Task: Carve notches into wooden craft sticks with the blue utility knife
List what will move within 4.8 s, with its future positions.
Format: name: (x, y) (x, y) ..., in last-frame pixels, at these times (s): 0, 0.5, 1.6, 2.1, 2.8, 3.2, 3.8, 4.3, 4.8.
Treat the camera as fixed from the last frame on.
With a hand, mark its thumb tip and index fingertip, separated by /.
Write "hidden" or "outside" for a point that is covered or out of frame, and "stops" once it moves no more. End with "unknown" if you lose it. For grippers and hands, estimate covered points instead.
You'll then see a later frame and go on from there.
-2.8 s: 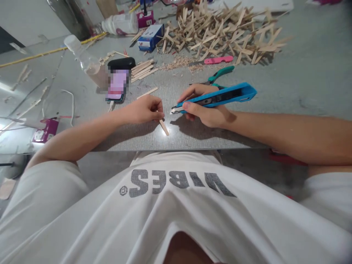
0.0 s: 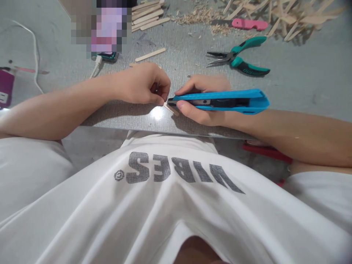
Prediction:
blue utility knife: (219, 101) (217, 102) (216, 100) (239, 88) (233, 91) (236, 80) (237, 80) (235, 90) (237, 70)
wooden craft stick: (169, 108) (168, 108) (168, 107) (175, 69) (172, 69) (172, 69) (173, 70) (173, 70) (172, 66)
left hand: (160, 103)/(161, 103) (160, 103)/(161, 104) (160, 104)/(162, 102) (170, 68)/(166, 59) (195, 89)/(175, 92) (196, 87)/(179, 92) (190, 90)/(181, 89) (184, 91)/(183, 74) (183, 87)/(182, 70)
right hand: (175, 106)/(175, 102) (174, 106)/(174, 103) (174, 106)/(176, 105) (192, 80)/(200, 71) (188, 91)/(195, 71) (191, 83)/(196, 65) (191, 82)/(196, 64) (190, 88)/(197, 71) (193, 75)/(196, 60)

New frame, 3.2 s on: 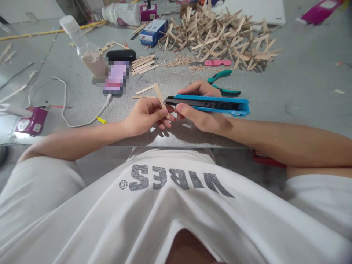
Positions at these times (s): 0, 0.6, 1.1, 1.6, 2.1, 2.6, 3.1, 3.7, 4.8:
blue utility knife: (207, 105) (208, 105) (206, 112) (207, 99) (207, 98) (206, 104) (206, 98) (208, 95) (206, 98)
left hand: (179, 111)/(170, 114) (177, 113)/(171, 112) (173, 113)/(172, 102) (172, 111)/(171, 99) (172, 110)/(172, 95) (169, 109)/(171, 94) (167, 110)/(172, 94) (171, 115)/(175, 100) (171, 93)/(166, 106)
right hand: (176, 109)/(179, 96) (177, 108)/(179, 96) (175, 112)/(179, 101) (176, 104)/(179, 93) (178, 102)/(180, 91) (176, 106)/(179, 93) (178, 102)/(180, 92) (180, 101)/(180, 95) (176, 106)/(177, 96)

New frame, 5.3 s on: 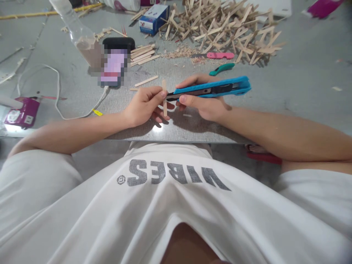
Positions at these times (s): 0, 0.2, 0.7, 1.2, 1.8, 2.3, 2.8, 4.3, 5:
blue utility knife: (210, 91) (210, 90) (213, 92) (211, 96) (204, 97) (204, 93) (205, 91) (202, 102) (207, 93)
wooden craft stick: (165, 98) (164, 96) (164, 101) (164, 101) (163, 105) (163, 108) (163, 106) (163, 111) (165, 114)
left hand: (173, 88)/(167, 102) (169, 87)/(169, 101) (171, 94)/(166, 98) (167, 99)/(162, 97) (163, 95)/(160, 93) (165, 101)/(162, 97) (165, 98)/(161, 95) (159, 106)/(159, 108) (160, 109)/(159, 111)
right hand: (177, 99)/(176, 90) (177, 102)/(176, 97) (180, 96)/(179, 91) (176, 101)/(176, 95) (172, 105)/(171, 99) (170, 108)/(171, 100) (172, 103)/(173, 98) (170, 110)/(169, 106) (171, 112)/(175, 107)

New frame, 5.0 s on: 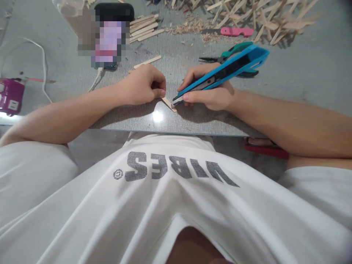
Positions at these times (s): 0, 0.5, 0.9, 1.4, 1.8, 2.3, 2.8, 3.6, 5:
blue utility knife: (221, 75) (214, 79) (216, 79) (215, 78) (216, 78) (213, 78) (216, 76) (213, 75) (216, 74)

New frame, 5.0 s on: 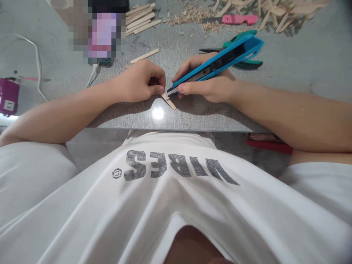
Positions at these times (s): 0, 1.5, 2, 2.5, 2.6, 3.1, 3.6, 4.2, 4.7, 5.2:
blue utility knife: (216, 66) (215, 84) (213, 90) (211, 93) (215, 89) (214, 93) (220, 70) (219, 62) (225, 60) (218, 63)
wooden craft stick: (167, 99) (167, 105) (167, 105) (165, 105) (166, 104) (164, 99) (166, 94) (168, 91) (169, 90) (170, 87)
left hand: (162, 92)/(160, 94) (159, 101)/(159, 102) (160, 103)/(160, 102) (160, 102)/(158, 101) (160, 102)/(159, 99) (158, 96)/(154, 101) (162, 93)/(158, 96) (163, 92)/(161, 94) (165, 92)/(163, 94) (169, 90)/(161, 93)
right hand: (172, 91)/(175, 84) (172, 97)/(172, 94) (173, 99)/(172, 99) (171, 99)/(171, 99) (172, 98)/(171, 96) (175, 96)/(171, 92) (174, 81)/(177, 79) (174, 77)/(179, 72) (178, 77)/(182, 74) (177, 73)/(178, 68)

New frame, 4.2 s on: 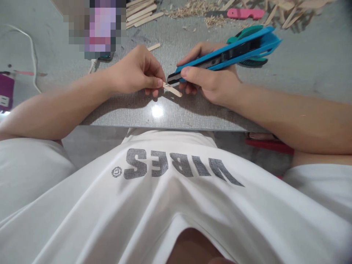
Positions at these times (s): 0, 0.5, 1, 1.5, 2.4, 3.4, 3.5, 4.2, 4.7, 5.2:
blue utility knife: (224, 57) (231, 55) (223, 59) (224, 59) (222, 62) (221, 61) (222, 60) (221, 59) (221, 58) (219, 60)
right hand: (176, 73)/(181, 68) (180, 73)/(184, 70) (179, 68)/(180, 64) (180, 71)/(178, 66) (179, 77)/(176, 69) (177, 77)/(174, 70) (177, 77)/(175, 70) (178, 80)/(175, 75) (178, 77)/(174, 70) (176, 83)/(174, 77)

